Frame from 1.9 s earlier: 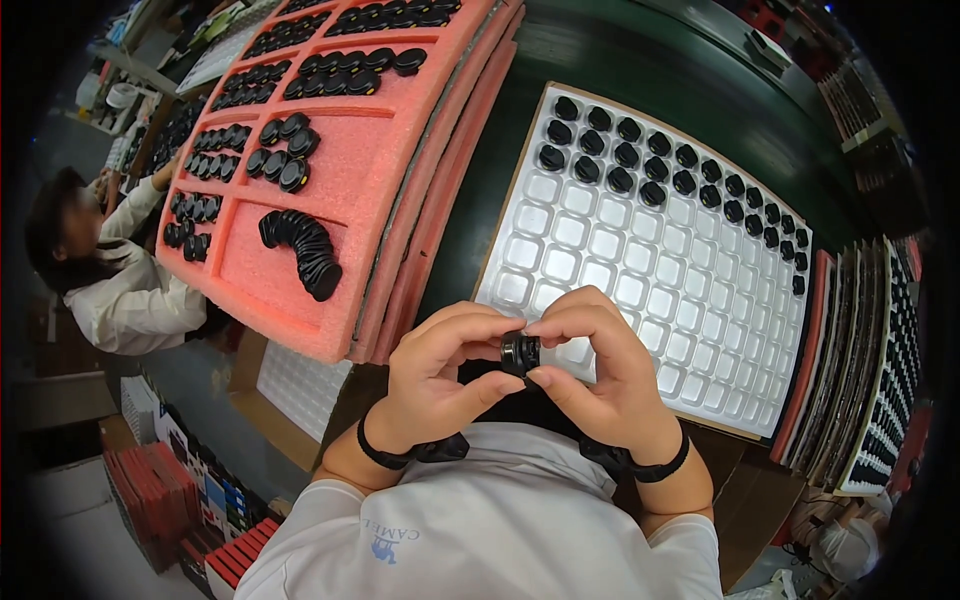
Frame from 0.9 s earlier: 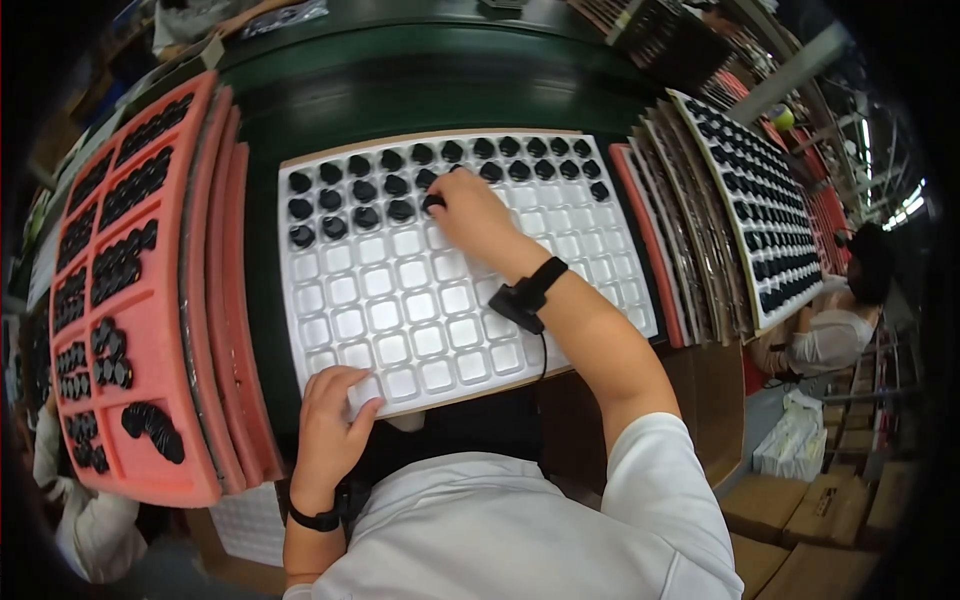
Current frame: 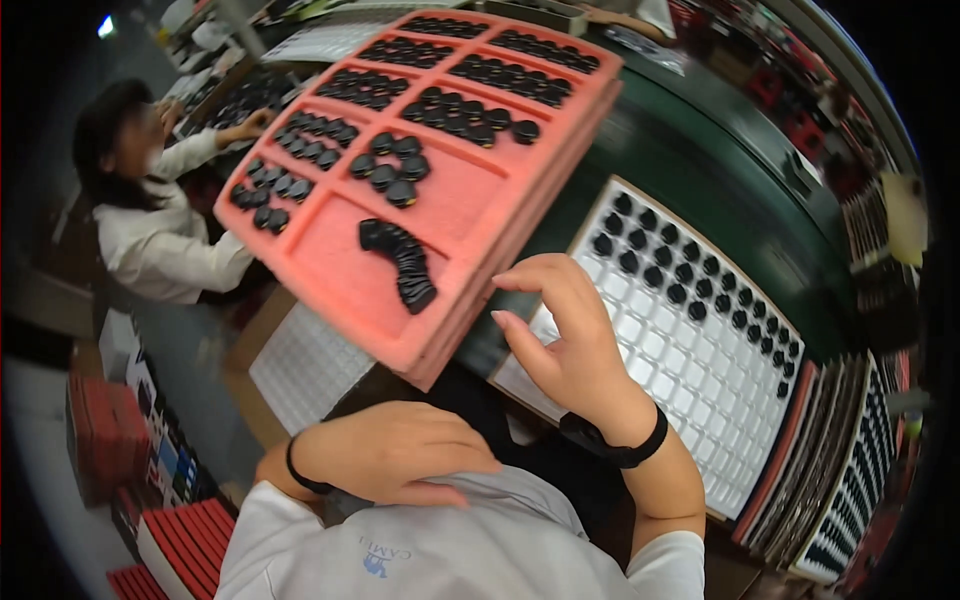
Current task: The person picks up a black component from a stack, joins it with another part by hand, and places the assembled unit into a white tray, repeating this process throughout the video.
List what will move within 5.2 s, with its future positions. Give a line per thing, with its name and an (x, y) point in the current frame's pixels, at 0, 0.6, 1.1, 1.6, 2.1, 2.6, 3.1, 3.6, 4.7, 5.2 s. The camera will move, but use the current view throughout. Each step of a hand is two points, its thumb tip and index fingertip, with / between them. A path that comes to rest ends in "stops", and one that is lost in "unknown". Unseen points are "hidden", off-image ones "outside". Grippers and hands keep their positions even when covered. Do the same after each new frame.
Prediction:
black round housing: (363, 165) (363, 165) (312, 150) (264, 139) (520, 396) (585, 399) (585, 411) (584, 417) (581, 406) (691, 330)
thin black cap: hidden (408, 298) (468, 350) (541, 410) (600, 396) (634, 410) (603, 411) (599, 417) (596, 408) (696, 329)
left hand: (463, 494)/(492, 455) (335, 164)/(341, 151) (343, 167)/(342, 150) (258, 156)/(260, 135) (499, 399)/(505, 352) (577, 413)/(595, 373) (577, 430)/(591, 389) (574, 437)/(592, 396) (573, 429)/(584, 384) (571, 416)/(585, 387)
right hand: (508, 317)/(506, 280) (433, 320)/(422, 296) (437, 340)/(445, 318) (510, 432)/(531, 403) (583, 407)/(586, 382) (649, 400)/(624, 388) (615, 413)/(605, 390) (613, 406)/(605, 385) (590, 426)/(604, 395) (691, 343)/(699, 325)

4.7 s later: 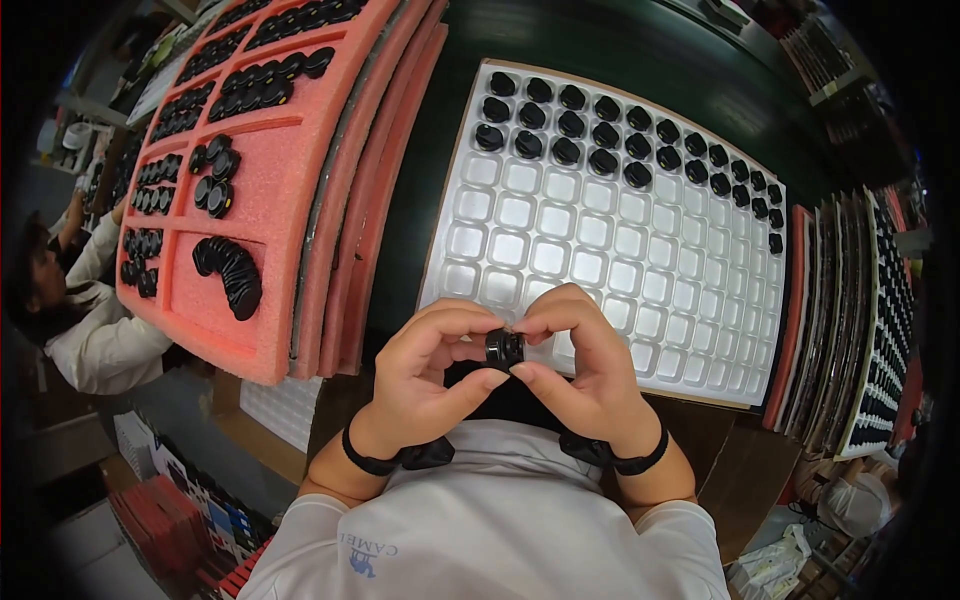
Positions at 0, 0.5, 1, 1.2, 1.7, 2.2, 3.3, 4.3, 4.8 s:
black round housing: (498, 349) (633, 203) (667, 186) stops
thin black cap: (516, 348) (638, 200) (670, 183) stops
black round housing: (204, 193) (204, 193) (204, 193) (204, 193) (204, 193) (215, 186) (435, 351) (497, 361) (492, 366)
thin black cap: hidden hidden hidden hidden (246, 304) (244, 306) (521, 331) (512, 354) (506, 363)
left hand: (500, 380)/(493, 320) (516, 351)/(519, 313) (517, 351)/(522, 314) (515, 354)/(516, 318) (193, 347)/(193, 324) (209, 194)/(207, 180) (435, 375)/(445, 311) (498, 387)/(490, 332) (497, 402)/(487, 345)
right hand: (519, 371)/(524, 326) (639, 218)/(643, 194) (671, 188)/(675, 166) (609, 199)/(610, 163) (291, 318)/(257, 302) (279, 305)/(263, 297) (525, 334)/(511, 312) (510, 345)/(499, 317) (519, 355)/(503, 326)

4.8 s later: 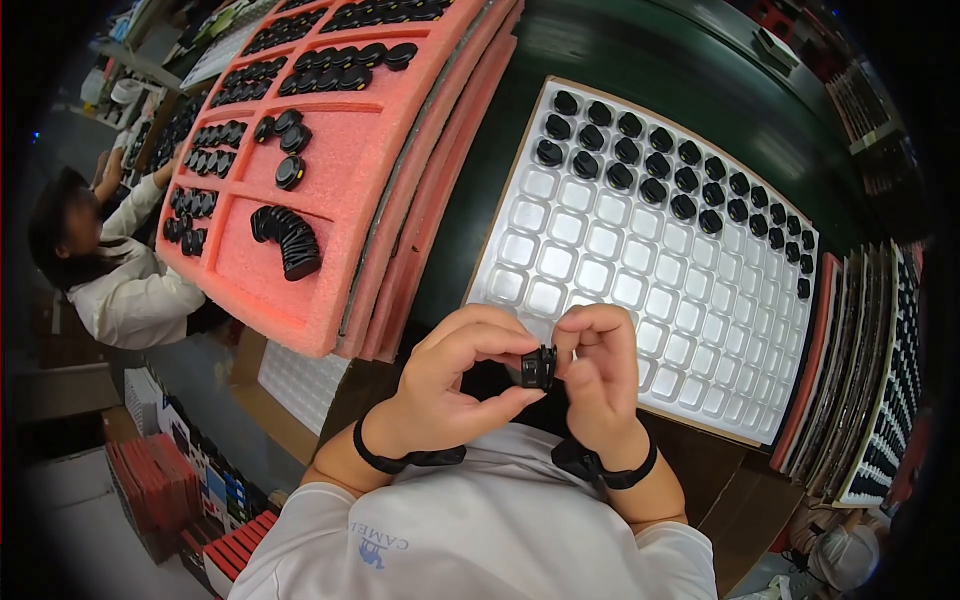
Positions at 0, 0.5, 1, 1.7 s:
black round housing: (533, 369) (532, 377) (521, 373) (646, 264)
thin black cap: (549, 366) (547, 372) (538, 369) (653, 261)
left hand: (532, 404)/(533, 348) (529, 402)/(530, 350) (524, 399)/(521, 347) (538, 364)/(539, 312)
right hand: (561, 361)/(549, 332) (560, 363)/(557, 328) (568, 369)/(563, 320) (659, 279)/(666, 254)

